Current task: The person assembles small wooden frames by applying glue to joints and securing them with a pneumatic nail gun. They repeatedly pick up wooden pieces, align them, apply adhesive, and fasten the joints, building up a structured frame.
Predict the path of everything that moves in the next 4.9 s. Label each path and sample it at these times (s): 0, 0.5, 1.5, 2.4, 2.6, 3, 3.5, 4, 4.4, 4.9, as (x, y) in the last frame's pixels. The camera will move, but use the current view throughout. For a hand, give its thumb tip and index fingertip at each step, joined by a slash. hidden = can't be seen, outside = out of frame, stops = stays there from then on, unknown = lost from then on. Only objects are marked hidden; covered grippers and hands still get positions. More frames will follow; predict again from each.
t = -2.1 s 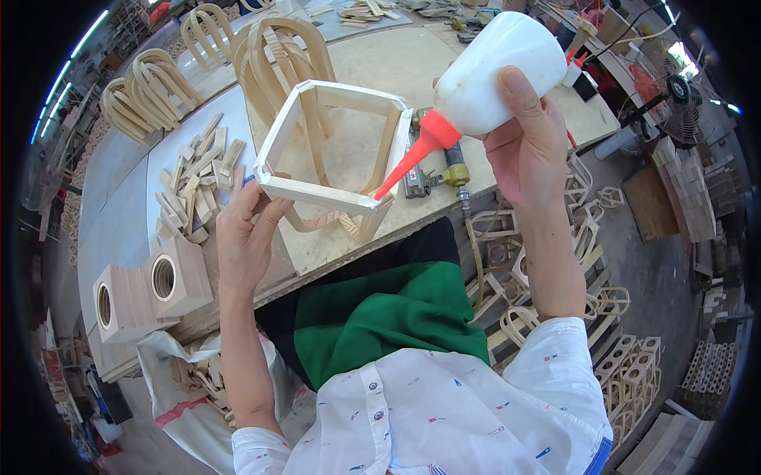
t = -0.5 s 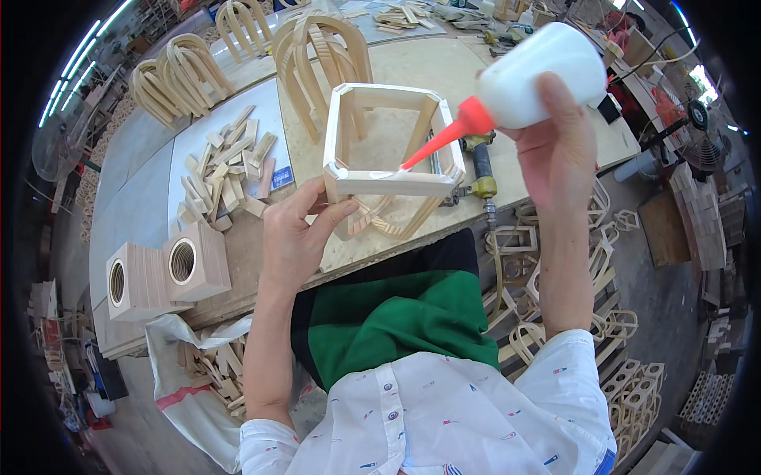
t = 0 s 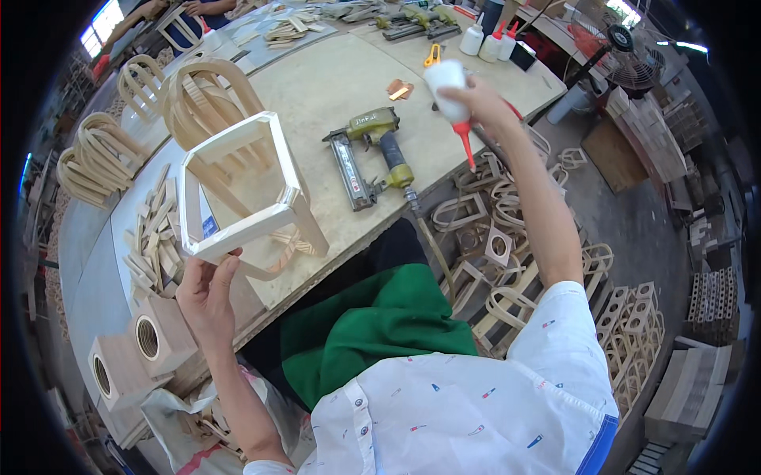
white glue bottle with red nozzle: (449, 93) (434, 113) stops
wooden frame with arched ribs: (247, 196) (249, 199) (275, 180) (270, 186) (271, 185) (268, 184) (262, 180) (263, 204) stops
square wooden plate with round hole: (101, 374) (101, 374) (105, 379) (122, 342) (125, 341) (122, 335) (76, 250) (217, 145) (238, 142) (257, 145)
stack of square wooden plates with round holes: (114, 370) (114, 370) (115, 378) (131, 345) stops
left hand: (230, 259)/(225, 246) (246, 253)/(232, 248) (130, 362)/(115, 364) (157, 328)/(140, 329) (160, 325)/(143, 329) (140, 323)/(131, 330) (90, 286)/(87, 264) (222, 194)/(240, 168) (238, 201)/(249, 168) (265, 204)/(265, 165)
right hand: (438, 91)/(442, 84) (378, 172)/(363, 140) (330, 191)/(316, 181) (325, 198)/(312, 191) (325, 199)/(312, 192) (322, 203)/(310, 194) (312, 197)/(304, 195) (297, 198)/(287, 189) (295, 201)/(285, 190) (289, 215)/(280, 193)

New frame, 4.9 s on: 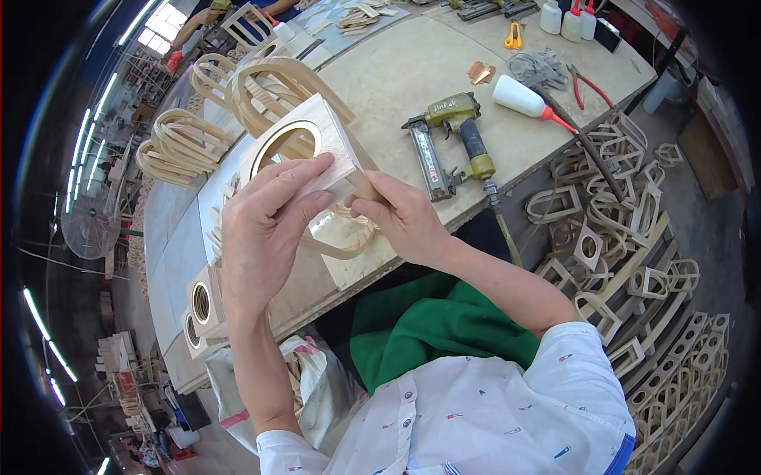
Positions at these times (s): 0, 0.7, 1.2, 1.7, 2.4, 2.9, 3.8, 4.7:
wooden frame with arched ribs: (327, 199) (335, 205) (328, 214) (331, 206) (336, 210) (315, 210) (326, 204) (337, 215)
square wooden plate with round hole: (295, 152) (290, 156) (279, 157) (283, 160) (286, 159) (283, 160) (294, 153) (299, 157)
green pneumatic nail gun: (451, 137) (451, 137) (449, 135) (383, 62) (347, 122) (344, 95) (247, 152) (199, 220)
left hand: (325, 198)/(324, 161) (330, 196)/(329, 162) (326, 185)/(324, 155) (333, 184)/(331, 154) (338, 183)/(333, 154) (298, 224)/(249, 188) (300, 205)/(274, 178) (311, 208)/(281, 184)
right hand: (357, 205)/(350, 183) (453, 113)/(463, 104) (454, 131)/(458, 130) (434, 32)/(450, 26) (401, 95)/(416, 62) (401, 77)/(424, 64) (329, 106)/(361, 91) (253, 183)/(273, 146)

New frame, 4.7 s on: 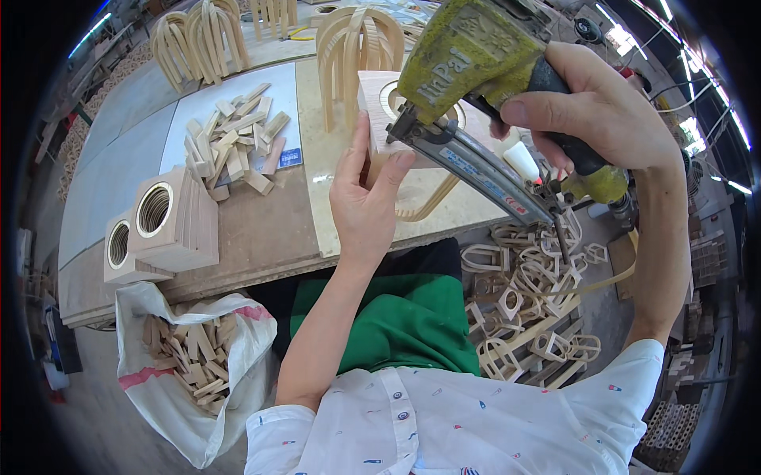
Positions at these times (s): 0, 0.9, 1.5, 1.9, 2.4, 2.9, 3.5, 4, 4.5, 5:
wooden frame with arched ribs: (416, 175) (425, 177) (432, 186) (398, 177) (436, 178) (436, 189) (430, 189) (425, 187) (380, 174) (456, 238)
square wooden plate with round hole: (416, 110) (435, 121) (431, 124) (416, 120) (441, 120) (435, 126) (428, 124) (428, 136) (363, 137) (460, 164)
green pneumatic nail gun: (493, 97) (564, 121) (499, 103) (529, 114) (555, 108) (503, 98) (496, 97) (512, 124) (449, 138) (448, 138)
left hand: (408, 156)/(363, 121) (420, 159)/(377, 112) (426, 167)/(382, 116) (392, 179)/(332, 136) (429, 162)/(387, 111) (432, 169)/(387, 119) (429, 170)/(386, 118) (412, 196)/(363, 129) (336, 192)/(301, 149) (443, 184)/(415, 146)
right hand: (508, 112)/(502, 100) (588, 141)/(574, 127) (526, 122)/(509, 104) (555, 149)/(548, 132) (578, 132)/(568, 121) (536, 122)/(526, 104) (533, 112)/(516, 94) (514, 132)/(516, 127) (429, 136)/(434, 130) (504, 285)/(498, 274)

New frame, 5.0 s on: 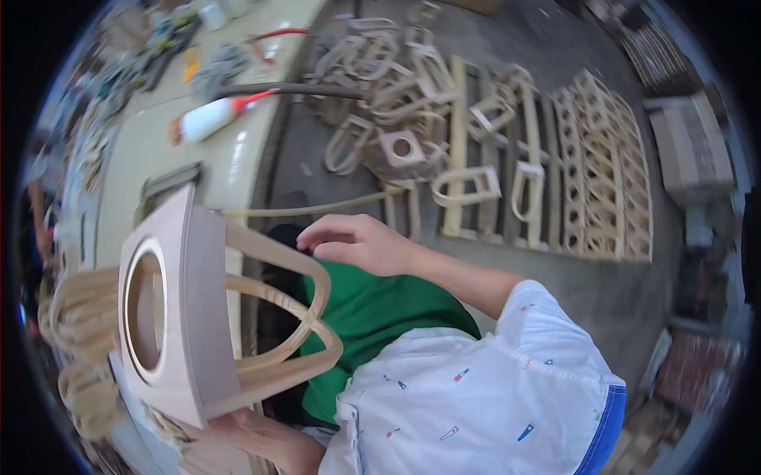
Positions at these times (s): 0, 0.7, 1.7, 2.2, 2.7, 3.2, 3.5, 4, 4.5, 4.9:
wooden frame with arched ribs: (232, 315) (459, 191) hidden hidden hidden hidden hidden hidden hidden hidden
square wooden plate with round hole: (150, 309) (474, 176) hidden hidden hidden hidden hidden hidden hidden hidden
bunch of short wooden slats: hidden hidden hidden hidden (160, 368) (186, 352) (190, 367) (197, 369) (198, 364) (193, 362)
left hand: (158, 392)/(139, 357) (322, 290)/(317, 272) (279, 402)/(275, 395) (206, 404)/(201, 403) (168, 370)/(166, 372) (189, 383)/(178, 382) (187, 380)/(179, 368) (194, 379)/(187, 362) (174, 381)/(168, 381) (190, 373)/(180, 361)
right hand: (319, 251)/(307, 243) (466, 192)/(466, 193) (233, 307)/(226, 304) (215, 302)/(209, 301) (207, 320)/(204, 317) (192, 358)/(191, 358) (192, 366)/(187, 364) (198, 367)/(191, 363) stops

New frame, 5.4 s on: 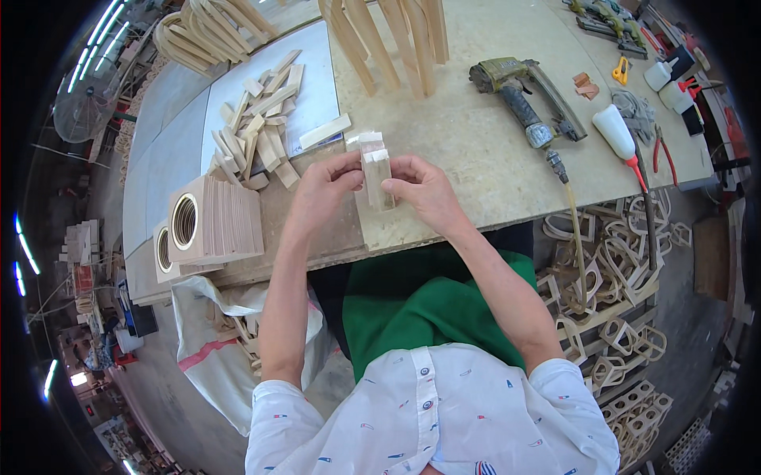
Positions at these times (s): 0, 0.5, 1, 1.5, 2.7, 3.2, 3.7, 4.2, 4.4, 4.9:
white glue bottle with red nozzle: (615, 133) (615, 133) (615, 133) (615, 133) (605, 123) (671, 111) (620, 101) (588, 89) (567, 93) (567, 105)
bunch of short wooden slats: (376, 171) (379, 170) (377, 174) (388, 179) (381, 168) (421, 184) (432, 213) (433, 222) stops
left hand: (357, 171)/(365, 149) (327, 146)/(326, 125) (359, 174)/(368, 152) (384, 199)/(376, 163) (370, 197)/(377, 164) (417, 207)/(409, 164) (431, 242)/(418, 186) (430, 253)/(419, 196) (426, 253)/(418, 197) (430, 248)/(418, 193)
right hand: (385, 183)/(382, 169) (387, 180)/(384, 166) (390, 194)/(382, 173) (397, 200)/(395, 189) (599, 133)/(611, 110) (680, 126)/(666, 94) (654, 103)/(609, 53) (623, 103)/(592, 38) (596, 97)/(569, 49) (583, 105)/(576, 72)

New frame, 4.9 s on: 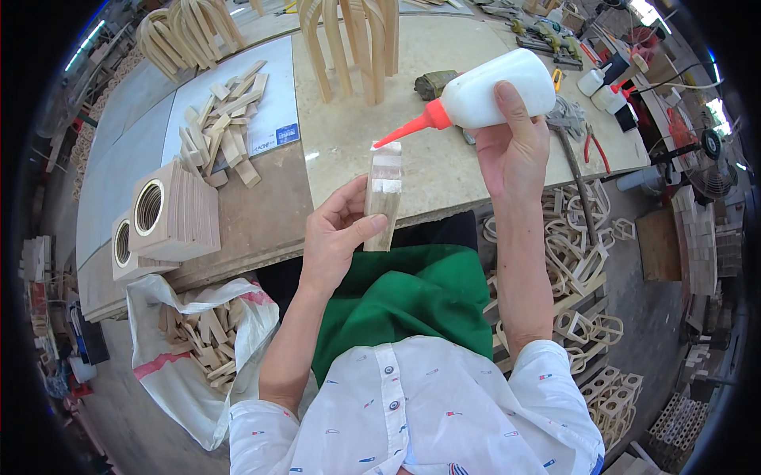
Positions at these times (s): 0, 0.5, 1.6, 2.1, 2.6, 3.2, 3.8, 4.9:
white glue bottle with red nozzle: (495, 91) (499, 96) (528, 129) (512, 137) (509, 140) (525, 142) (513, 137) (513, 157)
bunch of short wooden slats: (383, 196) (380, 196) (378, 192) (383, 193) (382, 190) (361, 170) (348, 165) (338, 163)
left hand: (384, 218)/(371, 176) (379, 218)/(368, 177) (381, 213)/(369, 176) (385, 214)/(373, 178) (387, 211)/(373, 173) (366, 187)/(353, 158) (336, 152)/(351, 160) (326, 149)/(344, 157)
right hand: (505, 85)/(502, 67) (507, 90)/(504, 75) (530, 123)/(530, 105) (515, 132)/(516, 112) (511, 135)/(512, 116) (536, 139)/(524, 118) (499, 129)/(498, 105) (489, 146)/(493, 119)

